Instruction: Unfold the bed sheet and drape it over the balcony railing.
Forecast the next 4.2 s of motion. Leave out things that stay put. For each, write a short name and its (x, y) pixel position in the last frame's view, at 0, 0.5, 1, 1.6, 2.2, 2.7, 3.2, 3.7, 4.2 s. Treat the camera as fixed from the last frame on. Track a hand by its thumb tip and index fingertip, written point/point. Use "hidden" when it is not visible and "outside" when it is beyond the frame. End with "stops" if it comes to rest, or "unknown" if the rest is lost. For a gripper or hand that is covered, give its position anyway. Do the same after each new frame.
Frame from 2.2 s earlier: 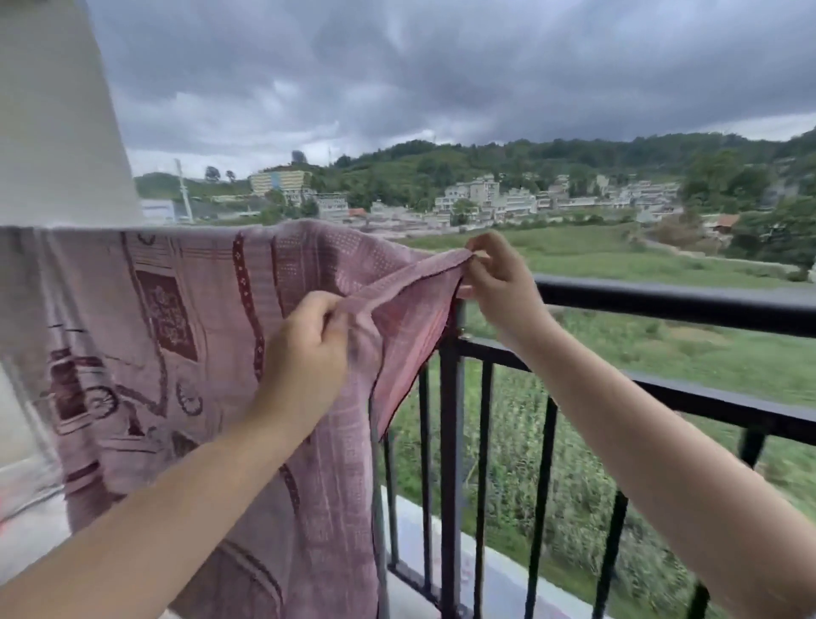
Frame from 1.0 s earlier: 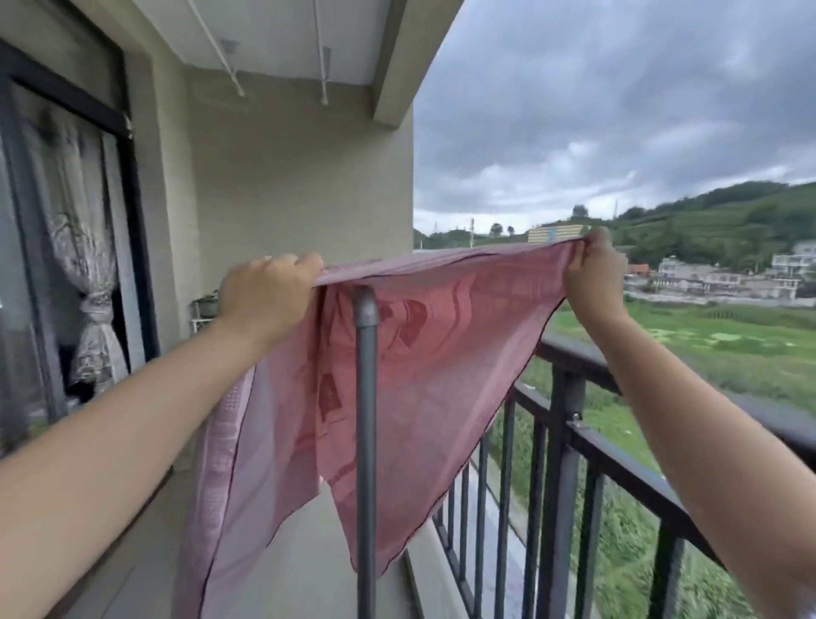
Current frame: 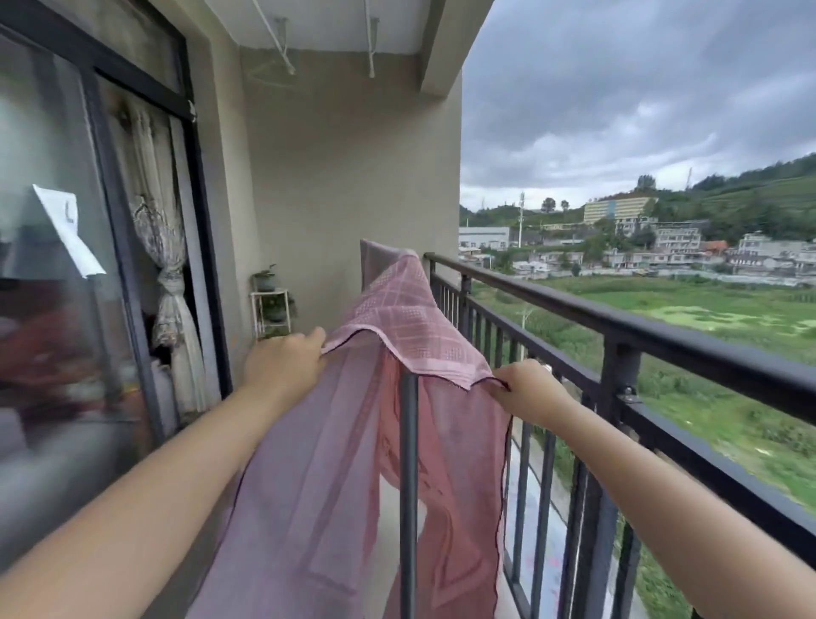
pink patterned bed sheet: (376, 428) (371, 423) (338, 396) (325, 339) (381, 334) (334, 356) (349, 368) (375, 363) (395, 376)
left hand: (325, 346)/(313, 338) (338, 413)/(326, 412) (325, 449)/(342, 416) (393, 301)/(395, 273) (398, 307)/(404, 314) (331, 383)/(314, 382) (342, 424)/(369, 404) (338, 454)/(356, 445) (358, 464)/(376, 457)
right hand: (486, 379)/(512, 400) (474, 370)/(497, 388) (408, 365)/(400, 311) (360, 357)/(402, 385) (396, 353)/(400, 361) (302, 425)/(310, 440) (329, 507)/(393, 534) (333, 540)/(376, 571) (309, 601)/(313, 587)

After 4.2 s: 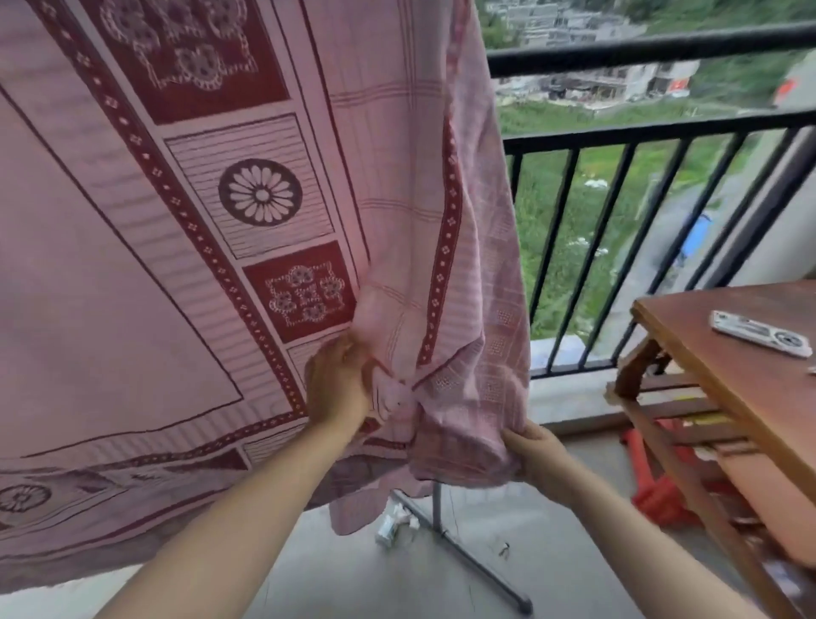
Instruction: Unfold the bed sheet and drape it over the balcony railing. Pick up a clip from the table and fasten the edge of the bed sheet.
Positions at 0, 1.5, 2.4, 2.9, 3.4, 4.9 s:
pink patterned bed sheet: (255, 268) hidden hidden (512, 295) (383, 198) (514, 148)
pale gray plastic clip: hidden outside outside (655, 284) (540, 150) outside
pale gray plastic clip: hidden outside outside (718, 340) (511, 200) (561, 178)
left hand: (367, 366)/(363, 343) outside outside (606, 304)/(596, 286) (494, 169)/(481, 180) outside
right hand: (493, 431)/(483, 428) outside outside (699, 351)/(736, 346) (490, 220)/(490, 214) (542, 180)/(569, 181)

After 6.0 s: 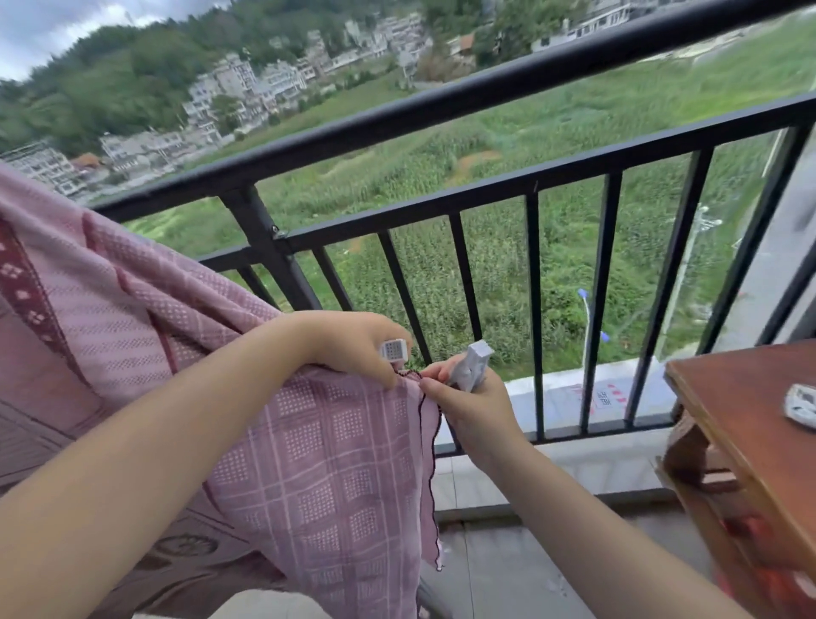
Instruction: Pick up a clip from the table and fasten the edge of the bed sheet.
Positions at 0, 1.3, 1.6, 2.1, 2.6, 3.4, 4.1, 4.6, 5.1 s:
pink patterned bed sheet: (204, 402) (227, 399) (224, 398) (157, 421) (158, 452) (215, 427) (136, 402) (162, 390) (259, 400)
pale gray plastic clip: (394, 350) (384, 407) (392, 423) (377, 381) (410, 433) (455, 459) hidden hidden hidden
pale gray plastic clip: (471, 366) (450, 406) (436, 400) hidden hidden hidden hidden hidden hidden
left hand: (398, 378)/(388, 371) (381, 380)/(391, 390) (418, 384)/(402, 398) (370, 398)/(379, 379) (399, 418)/(401, 417) (354, 446)/(360, 438) (300, 408)/(315, 415) (337, 353)/(350, 370) (439, 359)/(432, 354)
right hand: (417, 383)/(431, 387) (461, 418)/(462, 390) (441, 398)/(444, 383) (456, 404)/(449, 373) (430, 465)/(427, 418) (457, 443)/(455, 449) (357, 482)/(383, 487) (376, 458)/(379, 454) (443, 432)/(446, 439)

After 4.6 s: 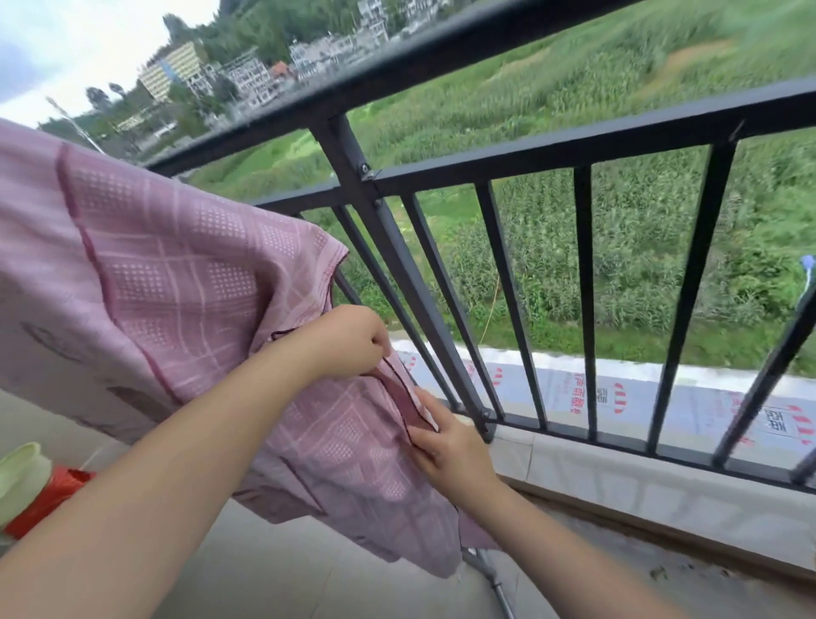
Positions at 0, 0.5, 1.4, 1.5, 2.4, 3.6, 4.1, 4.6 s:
pink patterned bed sheet: (217, 338) (282, 369) (302, 369) (300, 370) (275, 386) (285, 397) (283, 400) (298, 378)
pale gray plastic clip: hidden hidden (565, 482) (570, 478) hidden (523, 505) (506, 493) hidden
left hand: (374, 339)/(389, 357) (491, 373)/(490, 360) (484, 421)/(486, 422) (480, 431)/(480, 430) (408, 430)/(425, 427) (478, 472)/(471, 469) (495, 472)/(488, 472) (494, 527)/(513, 501)
right hand: (404, 451)/(405, 450) (486, 447)/(484, 459) (572, 438)/(558, 456) (587, 439)/(571, 459) (487, 474)/(482, 481) (535, 485)/(542, 495) (520, 500)/(521, 480) (584, 565)/(595, 525)

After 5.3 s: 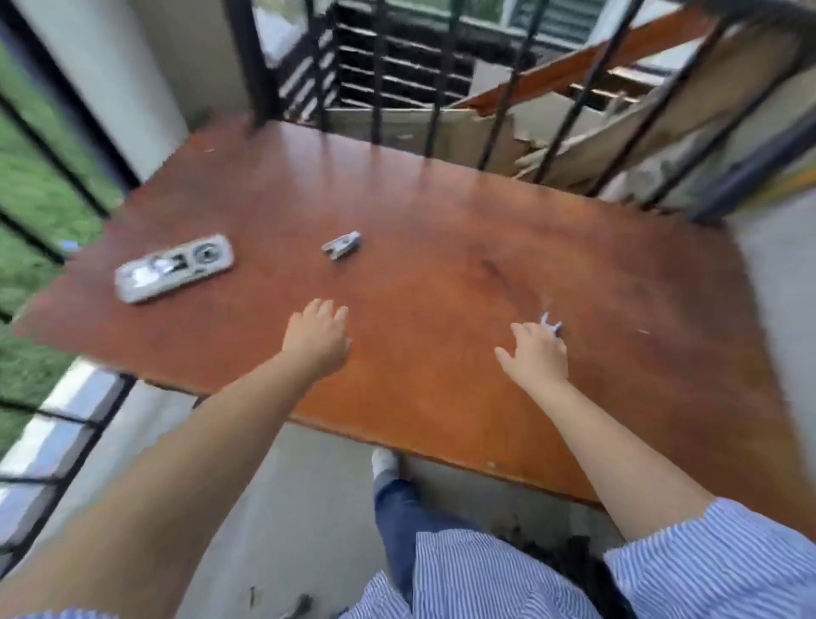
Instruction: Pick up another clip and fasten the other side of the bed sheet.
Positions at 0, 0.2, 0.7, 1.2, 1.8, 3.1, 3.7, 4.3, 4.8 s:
pale gray plastic clip: (340, 245) (340, 245) (348, 249) (293, 328) hidden hidden hidden hidden hidden
pale gray plastic clip: (551, 325) (549, 326) (486, 299) (361, 325) hidden hidden hidden hidden hidden
left hand: (350, 334)/(341, 304) (387, 293)/(381, 270) (341, 257)/(328, 252) (299, 332)/(286, 338) unknown
right hand: (499, 345)/(514, 329) (534, 332)/(563, 330) (481, 294)/(480, 288) (336, 322)/(350, 321) outside unknown

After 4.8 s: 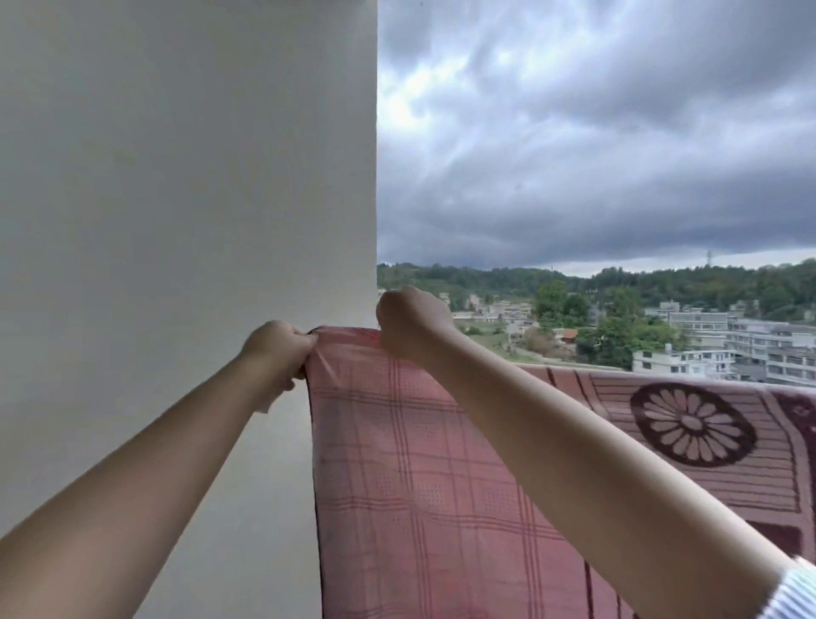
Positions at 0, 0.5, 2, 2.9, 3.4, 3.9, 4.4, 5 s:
pink patterned bed sheet: (535, 485) (519, 544) (436, 548) (444, 555) (451, 609) (431, 596) (421, 582) (428, 590)
pale gray plastic clip: hidden (274, 542) outside hidden hidden hidden hidden hidden
pale gray plastic clip: hidden hidden hidden hidden hidden (246, 523) (261, 575) (269, 569)
left hand: (314, 336)/(312, 357) (330, 440)/(337, 460) (314, 568)/(315, 549) (305, 580)/(310, 603) (298, 587)/(306, 576) (299, 595)/(302, 576) (287, 592)/(291, 571) (291, 587)/(296, 574)
right hand: (400, 320)/(390, 325) (376, 408)/(415, 397) (315, 541)/(302, 529) (283, 537)/(287, 542) (287, 487)/(269, 509) (258, 557)/(224, 529) (241, 595)/(228, 571) (248, 594)/(235, 564)

